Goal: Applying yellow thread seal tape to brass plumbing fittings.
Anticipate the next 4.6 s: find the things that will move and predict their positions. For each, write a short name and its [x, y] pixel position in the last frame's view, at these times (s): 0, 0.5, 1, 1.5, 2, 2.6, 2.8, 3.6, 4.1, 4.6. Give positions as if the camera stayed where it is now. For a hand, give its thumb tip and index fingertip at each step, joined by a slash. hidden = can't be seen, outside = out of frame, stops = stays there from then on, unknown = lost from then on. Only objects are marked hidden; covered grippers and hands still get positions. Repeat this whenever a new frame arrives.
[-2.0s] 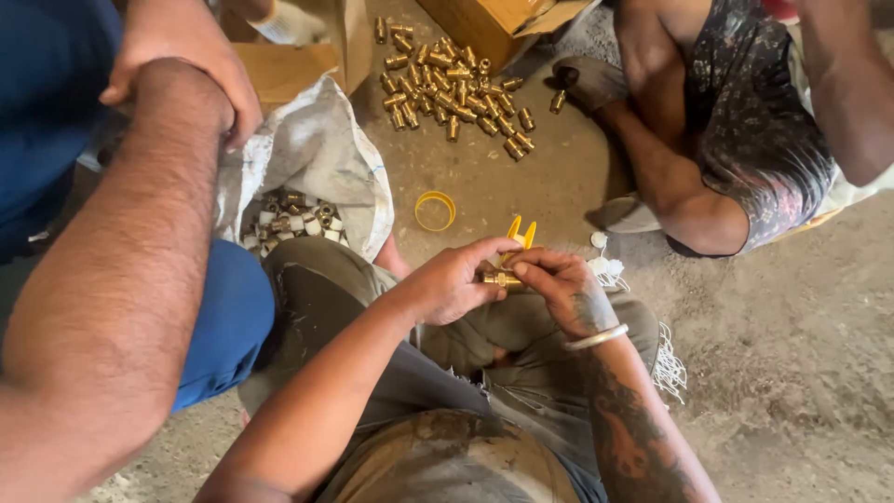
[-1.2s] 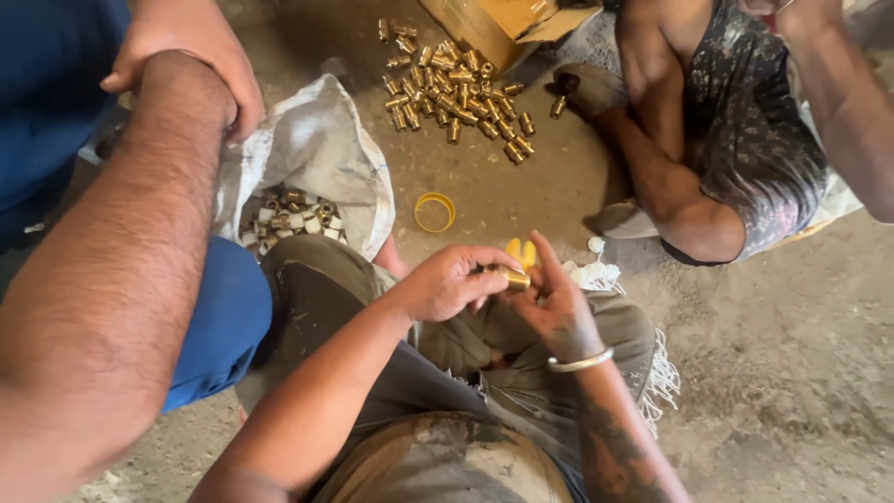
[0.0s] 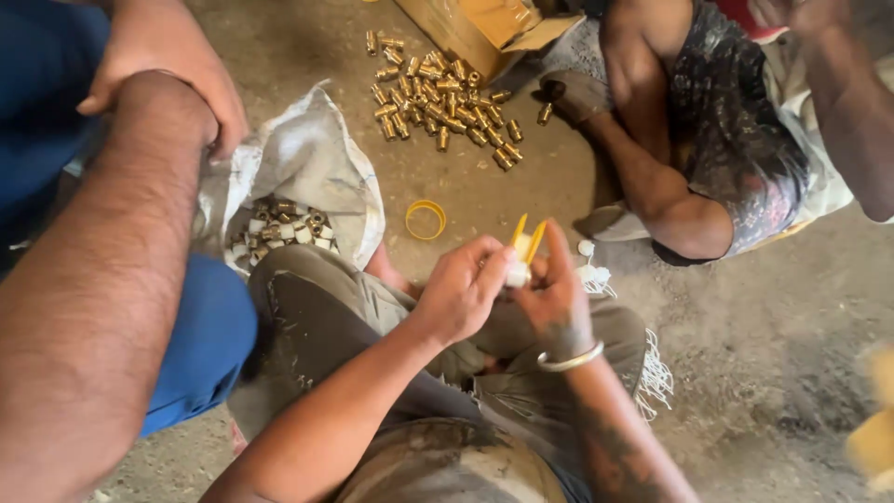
yellow thread seal tape spool: [527, 245] [525, 288] [489, 329] [483, 311] [487, 280] [502, 338] [575, 220] [495, 332] [486, 341] [496, 306]
brass plumbing fitting: [511, 271] [484, 243] [497, 246] [497, 238] [496, 230] [499, 246] [517, 279] [480, 253] [484, 267] [508, 267]
left hand: [510, 254]/[511, 266] [486, 221]/[475, 227] [496, 223]/[489, 233] [494, 215]/[487, 223] [496, 206]/[488, 213] [499, 224]/[492, 229] [520, 261]/[509, 266] [477, 231]/[470, 236] [478, 244]/[473, 249] [507, 247]/[502, 252]
right hand: [508, 285]/[547, 223] [545, 323]/[552, 243] [487, 357]/[516, 285] [484, 346]/[485, 273] [486, 309]/[478, 251] [495, 374]/[522, 289] [622, 244]/[593, 170] [494, 389]/[512, 275] [484, 396]/[512, 291] [492, 334]/[498, 273]

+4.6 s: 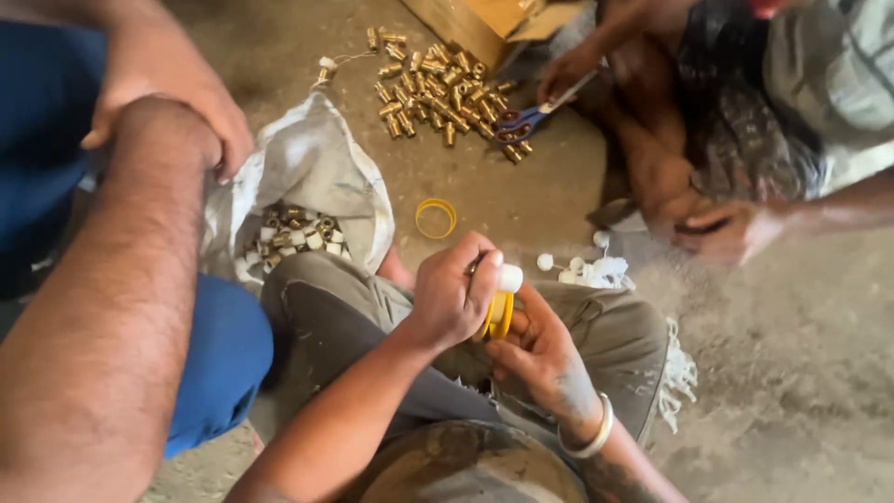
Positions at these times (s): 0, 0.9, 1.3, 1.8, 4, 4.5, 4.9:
yellow thread seal tape spool: [494, 314] [477, 366] [472, 381] [503, 374] [557, 288] [491, 289] [482, 281]
brass plumbing fitting: [500, 275] [465, 339] [464, 340] [407, 244] hidden hidden hidden
brass plumbing fitting: hidden hidden hidden hidden [435, 203] [431, 270] [467, 319]
left hand: [496, 255]/[493, 260] [474, 350]/[462, 337] [478, 352]/[458, 338] [422, 250]/[405, 244] [442, 207]/[436, 206] [437, 275]/[450, 271] [473, 331]/[468, 291]
right hand: [492, 343]/[494, 280] [473, 348]/[464, 334] [465, 348]/[458, 349] [534, 334]/[511, 335] [564, 304]/[566, 302] [498, 295]/[493, 305] [487, 287]/[479, 286]

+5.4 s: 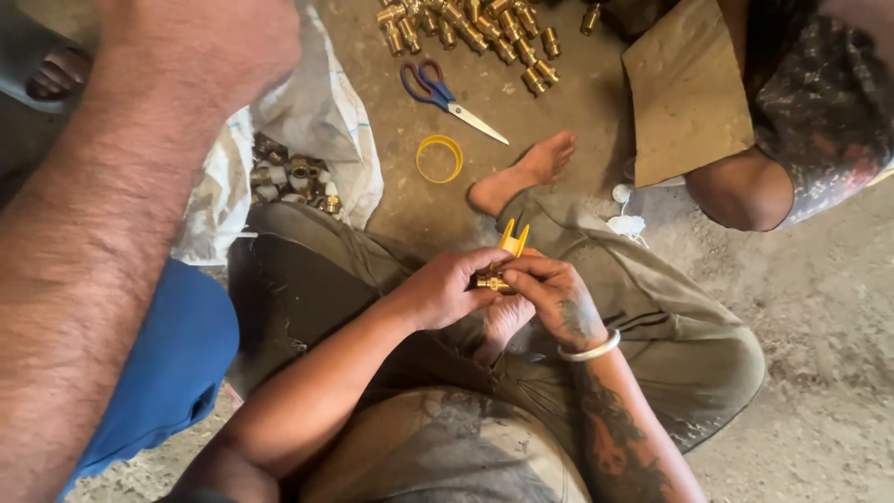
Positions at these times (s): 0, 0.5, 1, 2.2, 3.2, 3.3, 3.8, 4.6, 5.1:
yellow thread seal tape spool: [513, 243] [510, 242] [498, 308] [556, 302] [518, 337] [580, 278] [571, 270] [499, 330] [496, 320]
brass plumbing fitting: [493, 282] [493, 277] [491, 246] [502, 260] [506, 250] [501, 259] [496, 260] [513, 269] [509, 261]
left hand: [499, 295]/[509, 254] [495, 291]/[510, 269] [492, 257]/[498, 242] [503, 238]/[493, 236] [503, 227]/[497, 228] [505, 241]/[498, 241] [500, 244]/[496, 244] [512, 248]/[507, 246] [508, 235]/[501, 238]
right hand: [510, 277]/[499, 275] [524, 296]/[518, 244] [503, 338]/[522, 271] [575, 358]/[562, 270] [511, 387]/[545, 272] [615, 332]/[618, 208] [604, 313]/[605, 205] [498, 380]/[507, 293] [504, 367]/[498, 287]

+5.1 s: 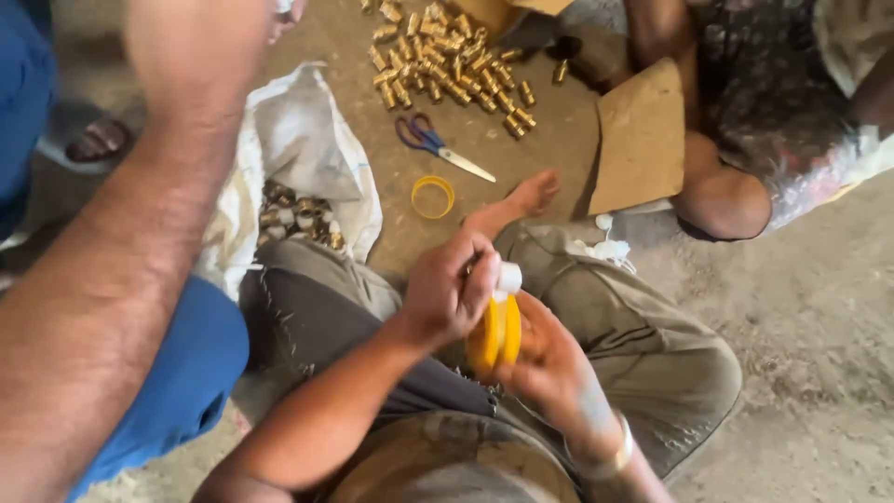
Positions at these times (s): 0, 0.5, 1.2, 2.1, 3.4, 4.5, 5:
yellow thread seal tape spool: [494, 333] [491, 331] hidden [471, 324] [537, 326] hidden hidden
brass plumbing fitting: [499, 275] [495, 269] [505, 277] [458, 295] hidden hidden hidden
left hand: [493, 251]/[489, 255] [488, 249]/[486, 250] [497, 263]/[499, 261] [464, 301]/[455, 287] [284, 189]/[267, 179] [518, 156]/[489, 139] [505, 148]/[495, 140]
right hand: [505, 376]/[494, 302] [493, 374]/[503, 295] [504, 295]/[511, 237] [460, 310]/[455, 299] [554, 296]/[537, 301] unknown

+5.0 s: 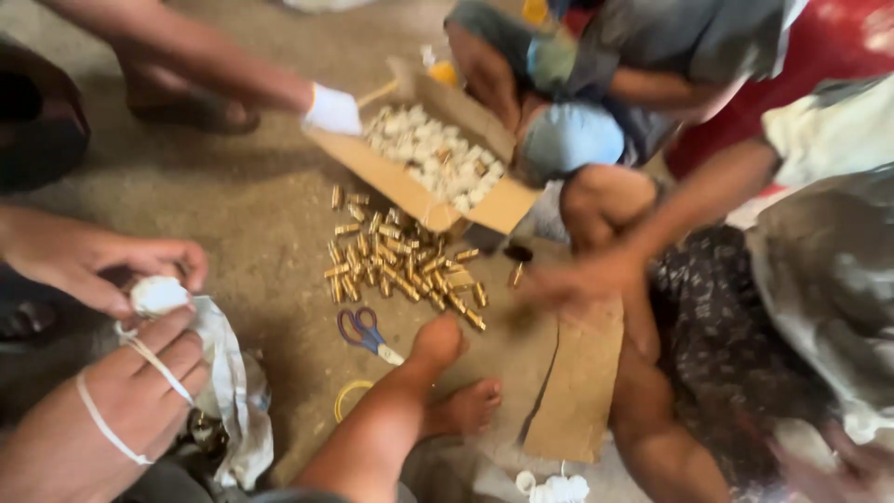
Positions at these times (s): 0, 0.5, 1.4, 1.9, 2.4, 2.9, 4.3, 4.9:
brass plumbing fitting: hidden [440, 502] outside outside outside outside outside outside
left hand: [462, 339]/[454, 328] outside/[446, 485] outside outside outside outside outside outside

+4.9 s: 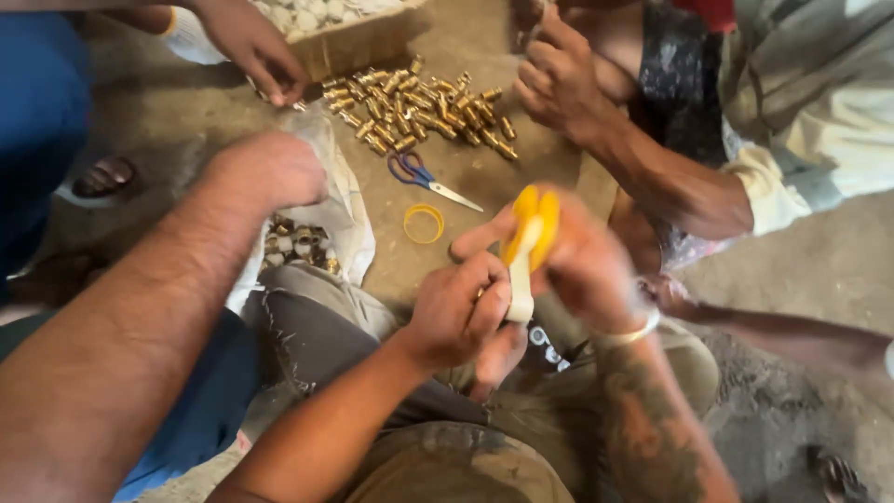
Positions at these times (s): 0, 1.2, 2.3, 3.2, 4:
yellow thread seal tape spool: [531, 228] [510, 352] [514, 303] [484, 371] [506, 326]
brass plumbing fitting: [508, 305] [494, 278] [512, 323] [458, 333] [444, 359]
left hand: [498, 282]/[498, 277] [494, 266]/[493, 263] [499, 326]/[500, 309] [471, 335]/[459, 334] [446, 372]/[441, 357]
right hand: [553, 290]/[531, 216] [523, 397]/[528, 298] [508, 336]/[520, 277] [466, 350]/[465, 357] [533, 296]/[503, 296]

